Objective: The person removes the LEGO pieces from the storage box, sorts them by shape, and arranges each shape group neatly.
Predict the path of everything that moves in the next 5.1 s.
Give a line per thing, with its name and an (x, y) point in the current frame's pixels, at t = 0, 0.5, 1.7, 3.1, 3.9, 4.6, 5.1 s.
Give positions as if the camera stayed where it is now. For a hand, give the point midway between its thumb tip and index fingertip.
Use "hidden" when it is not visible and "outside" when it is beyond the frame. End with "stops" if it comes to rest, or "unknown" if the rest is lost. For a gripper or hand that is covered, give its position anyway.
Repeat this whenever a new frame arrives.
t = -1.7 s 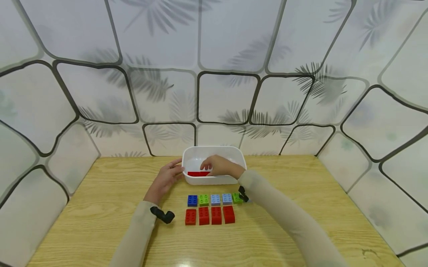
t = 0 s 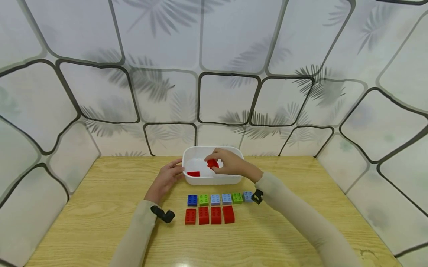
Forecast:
red LEGO brick: (213, 163) (223, 176) (242, 209) (243, 212) stops
right hand: (209, 165) (221, 176) (241, 208) (239, 216) (238, 214) (227, 179) (207, 162)

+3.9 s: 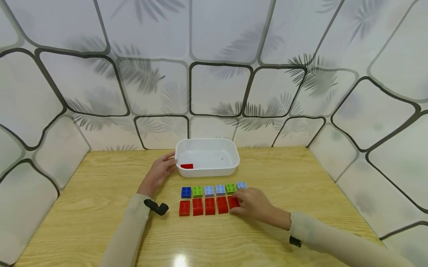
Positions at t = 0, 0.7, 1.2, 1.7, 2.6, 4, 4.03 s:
right hand: (231, 205) (220, 172) (200, 156) (192, 158) (192, 167) (193, 163) (193, 162)

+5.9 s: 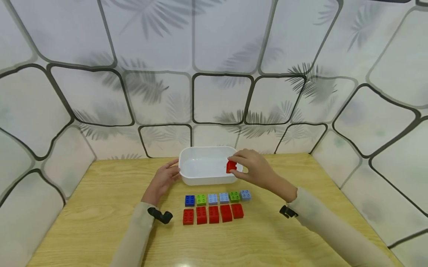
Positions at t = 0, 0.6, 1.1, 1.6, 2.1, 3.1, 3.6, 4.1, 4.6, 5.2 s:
red LEGO brick: (231, 166) (240, 180) (247, 195) (247, 201) (249, 204) (251, 209) stops
right hand: (229, 166) (236, 180) (243, 195) (244, 199) (245, 201) (246, 203) (246, 202) (245, 201) (242, 195) (242, 187)

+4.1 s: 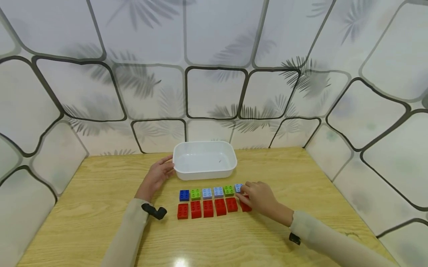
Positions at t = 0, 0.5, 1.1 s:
right hand: (239, 195) (236, 190) (237, 182)

